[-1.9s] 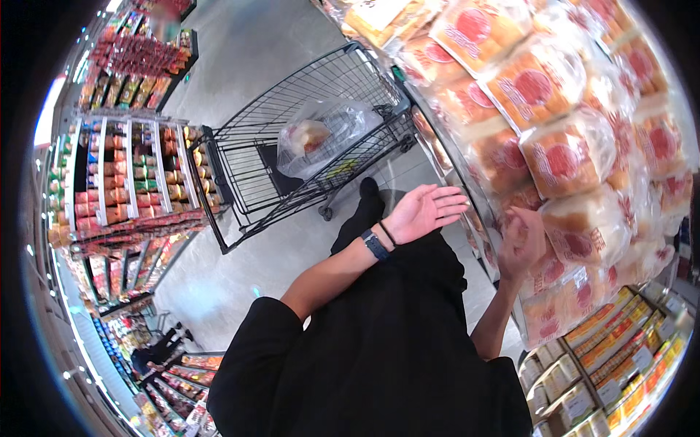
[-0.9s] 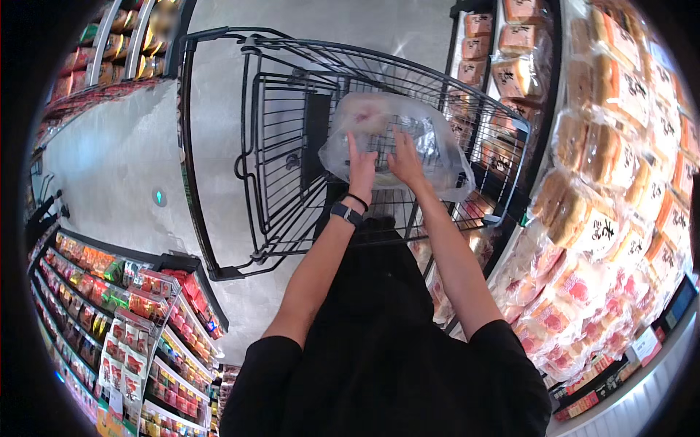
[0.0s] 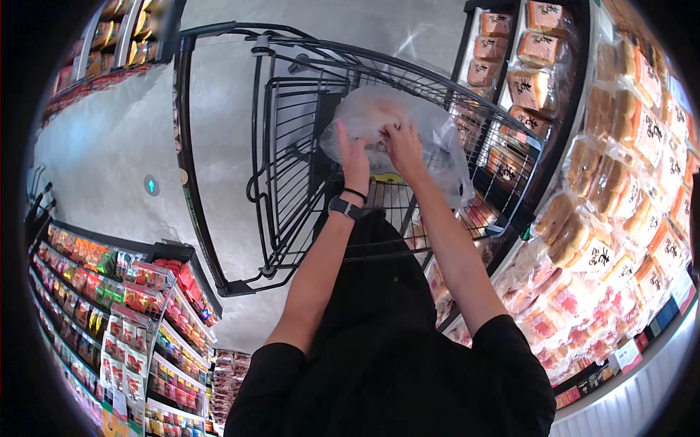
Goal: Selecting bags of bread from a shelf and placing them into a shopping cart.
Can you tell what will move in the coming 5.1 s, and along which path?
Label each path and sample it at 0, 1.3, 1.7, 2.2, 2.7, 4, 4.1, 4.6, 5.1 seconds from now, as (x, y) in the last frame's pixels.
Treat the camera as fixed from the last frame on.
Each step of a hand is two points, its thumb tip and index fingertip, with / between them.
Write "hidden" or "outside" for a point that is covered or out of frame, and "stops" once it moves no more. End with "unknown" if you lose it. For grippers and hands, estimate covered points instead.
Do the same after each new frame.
bread bag with red label: (380, 120) (437, 355) (452, 379) (477, 367) (488, 359) (485, 365) stops
left hand: (364, 138)/(343, 119) (435, 341)/(439, 336) (456, 363)/(454, 364) (469, 359)/(467, 362) (473, 351)/(476, 351) (438, 345)/(446, 346) (433, 339)/(443, 341) (420, 303)/(434, 299) (395, 187)/(405, 181)
right hand: (388, 137)/(388, 132) (446, 380)/(456, 377) (452, 400)/(460, 397) (484, 381)/(488, 376) (493, 371)/(500, 369) (475, 375)/(481, 370) (473, 369)/(478, 367) (471, 304)/(476, 303) (444, 221)/(443, 213)

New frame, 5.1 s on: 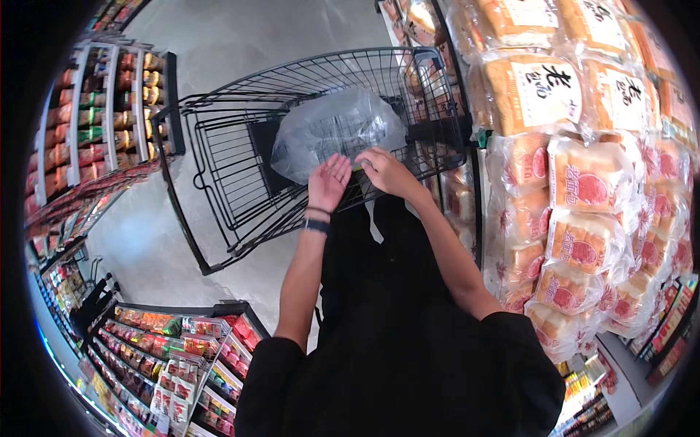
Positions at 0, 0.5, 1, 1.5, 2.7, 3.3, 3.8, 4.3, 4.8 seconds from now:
bread bag with red label: (588, 175) (588, 175) (588, 175) (588, 175) (588, 175) (588, 175) (577, 158) (577, 173) (525, 204)
left hand: (325, 162)/(338, 156) (315, 111)/(318, 101) (311, 108)/(305, 99) (340, 134)/(338, 128) (335, 141)/(345, 139) (437, 186)/(444, 186) (434, 202)/(442, 198) (453, 202)/(463, 201) (454, 171)/(493, 183)
right hand: (367, 166)/(362, 159) (374, 116)/(377, 109) (378, 111)/(383, 103) (367, 179)/(368, 179) (372, 169)/(368, 163) (584, 223)/(584, 210) (620, 169)/(624, 167) (615, 189)/(616, 186) (592, 228)/(596, 221)

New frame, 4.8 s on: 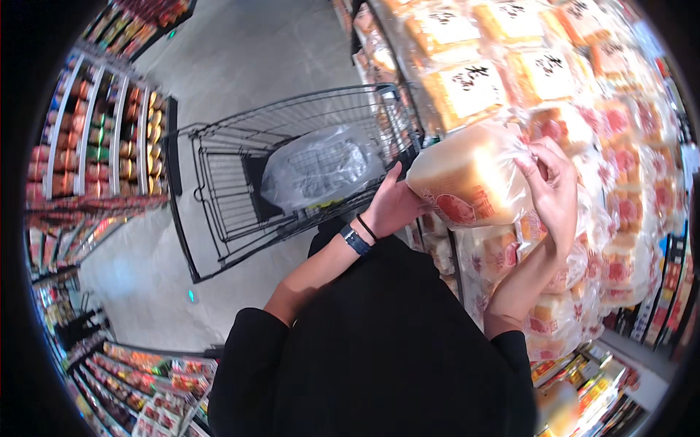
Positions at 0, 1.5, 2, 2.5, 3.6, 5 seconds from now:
bread bag with red label: (470, 177) (294, 156) stops
bread bag with red label: hidden hidden hidden hidden (546, 208) (301, 169)
left hand: (402, 161)/(440, 169) (309, 202)/(307, 198) (299, 177)/(291, 165) (329, 183)/(335, 181) (433, 224)/(441, 226) (311, 204)/(308, 196)
right hand: (518, 156)/(522, 152) (293, 156)/(285, 147) (337, 173)/(333, 160) (341, 197)/(338, 192) (572, 203)/(577, 198) (313, 161)/(315, 155)

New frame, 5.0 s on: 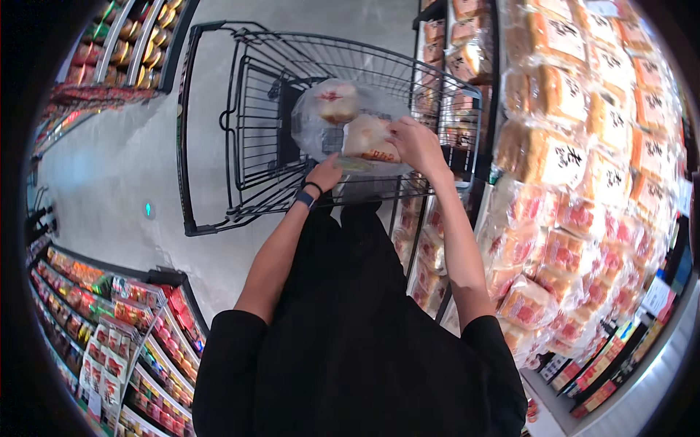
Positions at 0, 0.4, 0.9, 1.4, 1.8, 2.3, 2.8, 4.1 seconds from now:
bread bag with red label: (373, 140) (343, 137) stops
bread bag with red label: (532, 309) (532, 309) (532, 309) (532, 309) (532, 309) (534, 311) (523, 303) (437, 188)
left hand: (343, 166)/(339, 153) (329, 171)/(321, 162) (326, 170)/(323, 164) (354, 177)/(353, 167) (445, 214)/(444, 217) (474, 270)/(469, 274) (470, 265)/(468, 269) (389, 178)/(416, 180)
right hand: (393, 140)/(396, 133) (351, 135)/(352, 131) (336, 138)/(336, 131) (403, 171)/(403, 159) (480, 247)/(481, 240) (548, 333)/(559, 337) (544, 312)/(549, 314) (476, 205)/(481, 193)

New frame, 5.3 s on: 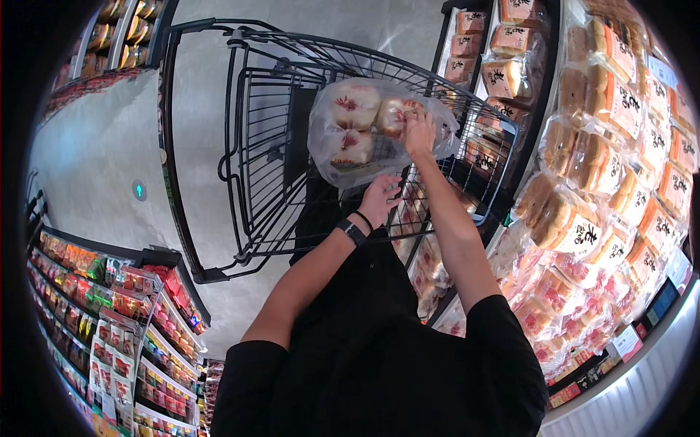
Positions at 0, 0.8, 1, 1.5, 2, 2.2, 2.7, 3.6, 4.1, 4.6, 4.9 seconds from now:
bread bag with red label: (490, 351) (490, 351) (490, 351) (493, 350) (492, 351) (493, 350) (496, 323) (409, 152) (398, 156) (387, 158) (395, 157)
left hand: (384, 173)/(396, 177) (443, 231)/(452, 236) (467, 267)/(472, 275) (479, 304)/(481, 310) (479, 310)/(480, 316) (487, 318)/(484, 320) (489, 303)/(497, 305) (404, 187)/(399, 176) (414, 202)/(408, 196) (407, 207)/(408, 195) (410, 210)/(411, 194)
right hand: (403, 131)/(405, 115) (455, 262)/(463, 254) (484, 312)/(493, 309) (500, 362)/(510, 361) (501, 363)/(502, 360) (507, 367)/(506, 362) (520, 349)/(520, 340) (438, 158)/(436, 144) (399, 156)/(401, 149) (393, 163)/(389, 153) (415, 188)/(417, 174)

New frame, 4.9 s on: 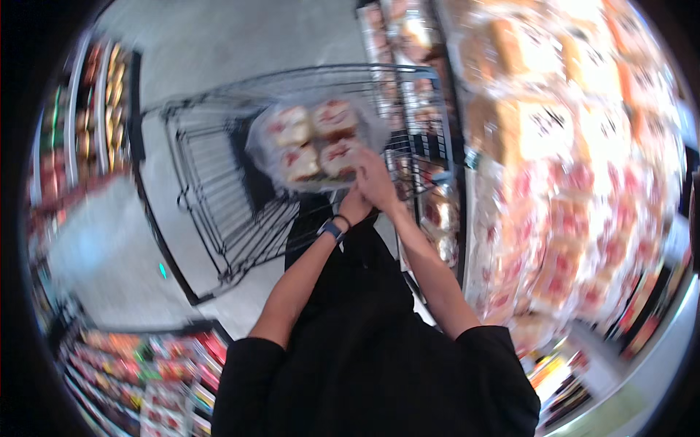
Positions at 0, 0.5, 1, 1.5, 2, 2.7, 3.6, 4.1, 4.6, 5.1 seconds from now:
bread bag with red label: (529, 332) (529, 332) (525, 326) (518, 326) (526, 336) (463, 231) (377, 125) (376, 125) (379, 132) (366, 132)
left hand: (375, 196)/(373, 182) (430, 211)/(431, 211) (466, 272)/(465, 272) (466, 269)/(465, 270) (484, 286)/(480, 289) (392, 189)/(419, 193) (418, 170)/(415, 163) (425, 176)/(425, 166) (424, 183)/(423, 173) (325, 169)/(321, 164)
right hand: (361, 171)/(356, 157) (481, 274)/(482, 268) (544, 342)/(557, 337) (540, 333)/(547, 326) (545, 355)/(549, 352) (513, 240)/(509, 234) (395, 109)/(405, 114) (385, 125)/(394, 120) (374, 131)/(385, 133) (348, 150)/(345, 136)

